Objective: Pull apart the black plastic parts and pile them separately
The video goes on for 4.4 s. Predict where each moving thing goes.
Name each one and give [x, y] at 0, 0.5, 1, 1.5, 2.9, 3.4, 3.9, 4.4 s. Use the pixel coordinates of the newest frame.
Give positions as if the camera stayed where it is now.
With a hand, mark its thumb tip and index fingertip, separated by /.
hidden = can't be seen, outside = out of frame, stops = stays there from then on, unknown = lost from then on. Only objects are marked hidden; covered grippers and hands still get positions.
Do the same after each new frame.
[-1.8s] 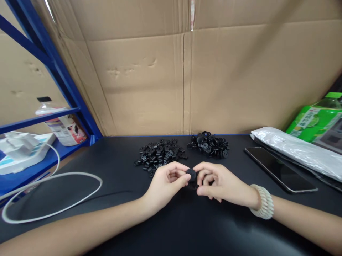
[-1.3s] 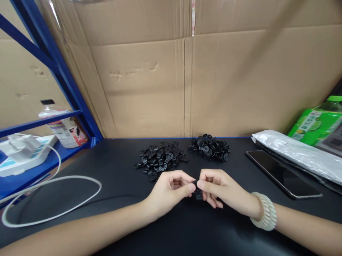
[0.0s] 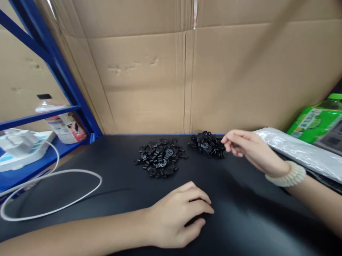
black plastic part: hidden [227, 148] [222, 154] [199, 182] [159, 140] hidden hidden hidden
left hand: [203, 220]/[218, 215] [202, 218]/[216, 217] [204, 200]/[210, 199] [198, 179]/[196, 193] [161, 137]/[162, 137] [166, 148]/[169, 140] [202, 215]/[214, 204] [199, 205]/[210, 201]
right hand: [225, 135]/[223, 145] [231, 147]/[230, 148] [223, 155]/[227, 157] [204, 196]/[212, 209] [198, 179]/[199, 193] [198, 183]/[200, 200] [224, 144]/[224, 148] [229, 143]/[227, 144]

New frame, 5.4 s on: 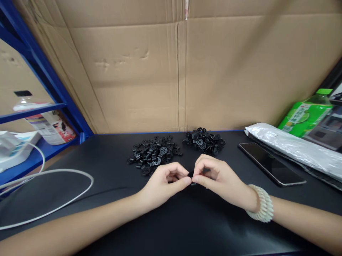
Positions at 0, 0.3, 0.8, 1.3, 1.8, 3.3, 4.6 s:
black plastic part: [192, 178] [191, 178] [191, 181] [191, 182] [147, 139] hidden hidden
black plastic part: hidden hidden hidden hidden hidden [216, 146] [190, 181]
left hand: [193, 180]/[189, 180] [190, 175]/[187, 180] [190, 178]/[188, 182] [189, 177]/[189, 182] [146, 133]/[147, 134] [189, 189]/[198, 187] [190, 177]/[187, 184]
right hand: [191, 179]/[197, 181] [191, 173]/[195, 176] [191, 174]/[201, 184] [192, 174]/[199, 185] [195, 167]/[195, 180] [216, 145]/[216, 145] [191, 175]/[197, 186]

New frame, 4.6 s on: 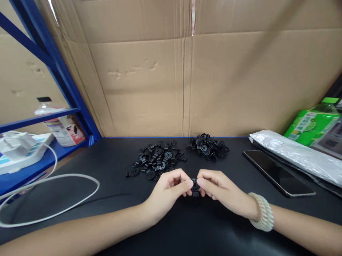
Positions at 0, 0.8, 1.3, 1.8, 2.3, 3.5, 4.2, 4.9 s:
black plastic part: [195, 186] [197, 190] [182, 171] [144, 155] hidden hidden hidden hidden
black plastic part: hidden hidden hidden hidden hidden [201, 172] [197, 189] [197, 190]
left hand: [195, 182]/[192, 189] [199, 186]/[194, 192] [183, 164]/[179, 171] [145, 151]/[143, 154] [195, 194]/[193, 199] [198, 187]/[197, 181] [195, 187]/[196, 194] [195, 188]/[197, 195]
right hand: [196, 180]/[202, 192] [197, 183]/[205, 197] [197, 179]/[202, 194] [197, 182]/[203, 199] [215, 151]/[215, 162] [206, 167]/[210, 171] [197, 187]/[203, 189] [197, 185]/[206, 191]

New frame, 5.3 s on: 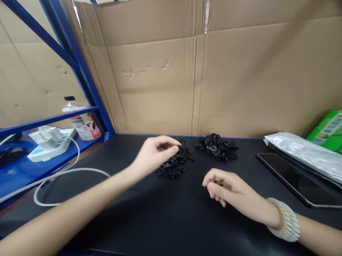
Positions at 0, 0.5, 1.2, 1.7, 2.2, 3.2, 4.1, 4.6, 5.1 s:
black plastic part: [179, 151] [171, 145] hidden hidden hidden hidden hidden hidden hidden
black plastic part: hidden hidden hidden [230, 151] [219, 174] [205, 193] [162, 150] hidden hidden
left hand: [178, 149]/[179, 148] [169, 146]/[173, 145] [202, 200]/[213, 202] [201, 200]/[212, 201] [208, 207]/[208, 181] [205, 187]/[200, 184] [161, 146]/[165, 145] [201, 201]/[217, 204] [201, 198]/[214, 200]
right hand: [206, 184]/[207, 190] [209, 179]/[210, 187] [234, 154]/[236, 156] [234, 150]/[233, 152] [215, 169]/[221, 169] [203, 186]/[211, 195] [205, 181]/[208, 194] [232, 147]/[232, 149] [230, 152]/[231, 153]

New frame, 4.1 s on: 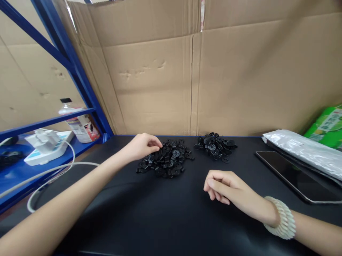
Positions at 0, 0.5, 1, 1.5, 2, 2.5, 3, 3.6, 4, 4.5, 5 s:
black plastic part: hidden hidden [225, 151] [205, 180] [203, 183] [206, 188] [207, 191] [205, 190] [155, 149] hidden hidden
left hand: [160, 146]/[163, 146] [201, 201]/[217, 204] [200, 198]/[214, 199] [204, 189]/[201, 179] [201, 182]/[202, 180] [204, 186]/[202, 185] [206, 191]/[206, 188] [203, 182]/[203, 185] [157, 145]/[158, 146] [191, 193]/[208, 190] [192, 198]/[210, 197]
right hand: [204, 180]/[208, 194] [231, 146]/[230, 148] [229, 151]/[230, 152] [209, 180]/[217, 179] [210, 208]/[205, 181] [214, 213]/[207, 189] [204, 191]/[214, 193] [205, 183]/[212, 193] [210, 173]/[212, 186] [237, 137]/[234, 139] [222, 147]/[223, 148]

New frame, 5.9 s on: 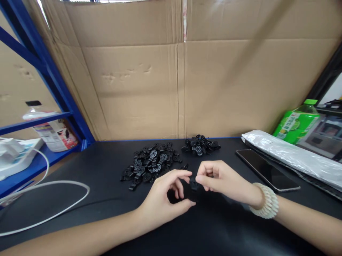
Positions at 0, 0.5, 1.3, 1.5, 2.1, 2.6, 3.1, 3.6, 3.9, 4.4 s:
black plastic part: [194, 183] [190, 194] [171, 168] [148, 148] hidden hidden hidden hidden hidden hidden
black plastic part: [184, 168] [184, 168] [184, 168] [184, 168] [185, 170] [185, 169] [184, 189] [188, 197] stops
left hand: [191, 201]/[193, 176] [195, 195]/[185, 194] [170, 162]/[170, 163] [150, 144]/[150, 146] [188, 207]/[196, 199] [188, 185]/[182, 175] [189, 185]/[184, 191] [191, 190]/[185, 198] stops
right hand: [194, 177]/[200, 182] [190, 194]/[195, 196] [194, 175]/[192, 183] [197, 168]/[195, 176] [190, 173]/[185, 167] [187, 165]/[190, 170] [185, 185]/[192, 187] [186, 187]/[194, 196] [188, 188]/[195, 197] [189, 188]/[198, 197]

